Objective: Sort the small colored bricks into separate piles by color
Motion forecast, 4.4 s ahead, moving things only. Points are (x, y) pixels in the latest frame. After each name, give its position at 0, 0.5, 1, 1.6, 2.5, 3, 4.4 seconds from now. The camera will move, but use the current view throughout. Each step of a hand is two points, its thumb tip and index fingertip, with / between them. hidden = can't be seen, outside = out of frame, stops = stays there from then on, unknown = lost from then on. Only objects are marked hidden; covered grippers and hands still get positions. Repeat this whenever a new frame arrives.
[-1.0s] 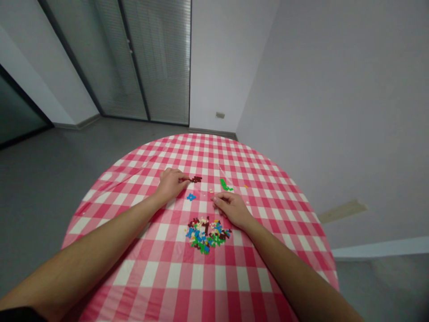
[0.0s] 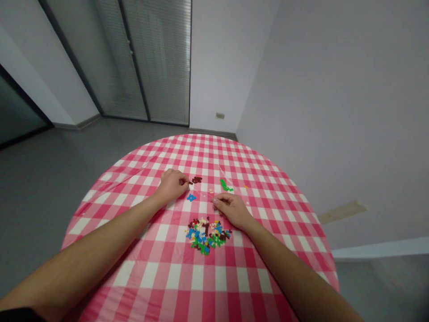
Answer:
long brown brick: (206, 230) (206, 230) (207, 231) (211, 223) (191, 177) hidden hidden
left hand: (186, 183)/(189, 184) (185, 183)/(191, 183) (185, 184)/(191, 183) (185, 182)/(190, 184) (191, 179)/(191, 178) (191, 182)/(187, 183) (197, 186)/(197, 187)
right hand: (212, 200)/(215, 208) (210, 211)/(208, 212) (213, 232)/(202, 232) (214, 228)/(209, 227) (212, 205)/(214, 206) (211, 206)/(213, 208) (209, 216)/(207, 217)

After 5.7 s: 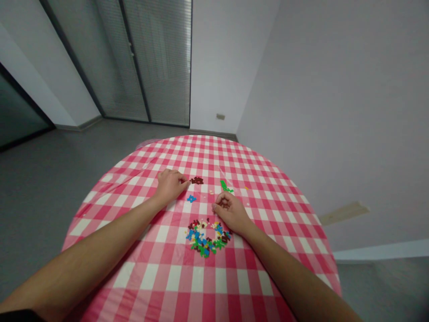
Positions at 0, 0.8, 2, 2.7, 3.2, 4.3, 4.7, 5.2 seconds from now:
small red brick: hidden hidden (203, 228) (203, 214) (205, 211) (206, 208) (182, 182) (182, 183)
left hand: (189, 181)/(187, 183) (193, 203)/(199, 206) (200, 230)/(202, 233) (199, 216)/(204, 215) (200, 213)/(202, 213) (202, 207)/(206, 208) (180, 182)/(182, 183) (179, 184)/(183, 183)
right hand: (213, 206)/(217, 206) (207, 221)/(203, 220) (211, 223)/(208, 225) (210, 222)/(208, 223) (209, 211)/(207, 209) (210, 210)/(206, 210) (212, 210)/(208, 210) (213, 208)/(209, 209)

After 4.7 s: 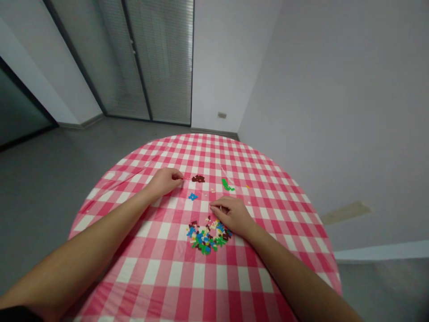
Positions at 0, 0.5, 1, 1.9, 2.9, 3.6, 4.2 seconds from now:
small red brick: hidden hidden hidden (198, 225) (184, 185) (185, 187) (185, 188)
left hand: (182, 180)/(183, 181) (181, 182)/(184, 181) (192, 211)/(192, 216) (196, 227)/(196, 231) (182, 184)/(182, 184) (184, 187)/(186, 187) (183, 189)/(186, 189)

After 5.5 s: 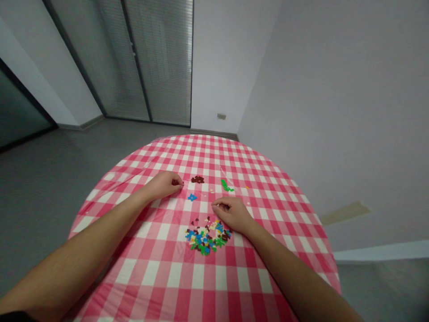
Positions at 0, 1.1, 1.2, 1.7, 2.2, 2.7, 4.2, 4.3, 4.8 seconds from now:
small brown brick: hidden hidden (207, 219) (213, 203) (210, 205) (200, 190) hidden hidden hidden
small brown brick: hidden hidden hidden hidden hidden (197, 220) (198, 221) (200, 219) (195, 188)
left hand: (181, 187)/(182, 187) (182, 184)/(182, 188) (182, 184)/(182, 188) (202, 197)/(203, 199) (212, 208)/(211, 209) (201, 190)/(201, 194) (195, 222)/(195, 229) (196, 221)/(197, 228) (195, 187)/(195, 191)
right hand: (214, 207)/(211, 208) (212, 213)/(207, 213) (210, 218)/(206, 218) (214, 205)/(211, 206) (212, 208)/(209, 207) (216, 203)/(210, 200) stops

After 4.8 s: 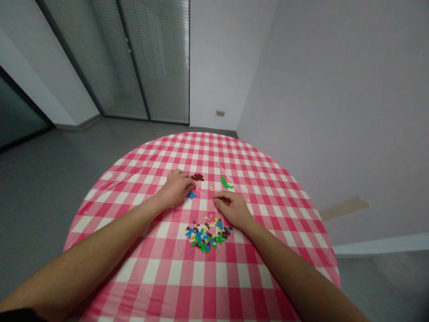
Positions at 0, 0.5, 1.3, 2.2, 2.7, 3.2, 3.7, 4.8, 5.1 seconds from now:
small brown brick: hidden hidden hidden (199, 203) (193, 182) stops
left hand: (194, 185)/(194, 188) (191, 186)/(196, 188) (192, 184)/(197, 182) (195, 202)/(197, 206) (190, 185)/(192, 187) (192, 184)/(193, 188) (193, 185)/(194, 188) (190, 184)/(191, 188) (190, 184)/(191, 186)

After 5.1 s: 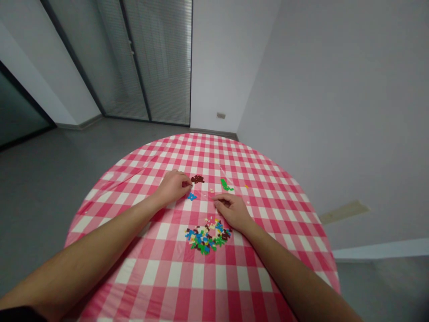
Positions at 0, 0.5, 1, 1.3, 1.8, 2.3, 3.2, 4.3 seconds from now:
small brown brick: hidden hidden (229, 230) (228, 231) (228, 234) (211, 205) (190, 180) (193, 183)
left hand: (190, 185)/(192, 188) (190, 188)/(193, 190) (191, 186)/(197, 182) (193, 186)/(198, 184) (193, 187)/(199, 184) (211, 209)/(211, 206) (188, 181)/(189, 183) (190, 183)/(191, 185)
right hand: (216, 202)/(211, 200) (216, 202)/(210, 200) (221, 207)/(215, 206) (237, 233)/(227, 233) (232, 240)/(224, 237) (212, 204)/(212, 207) (226, 221)/(220, 223) (223, 218)/(220, 219)

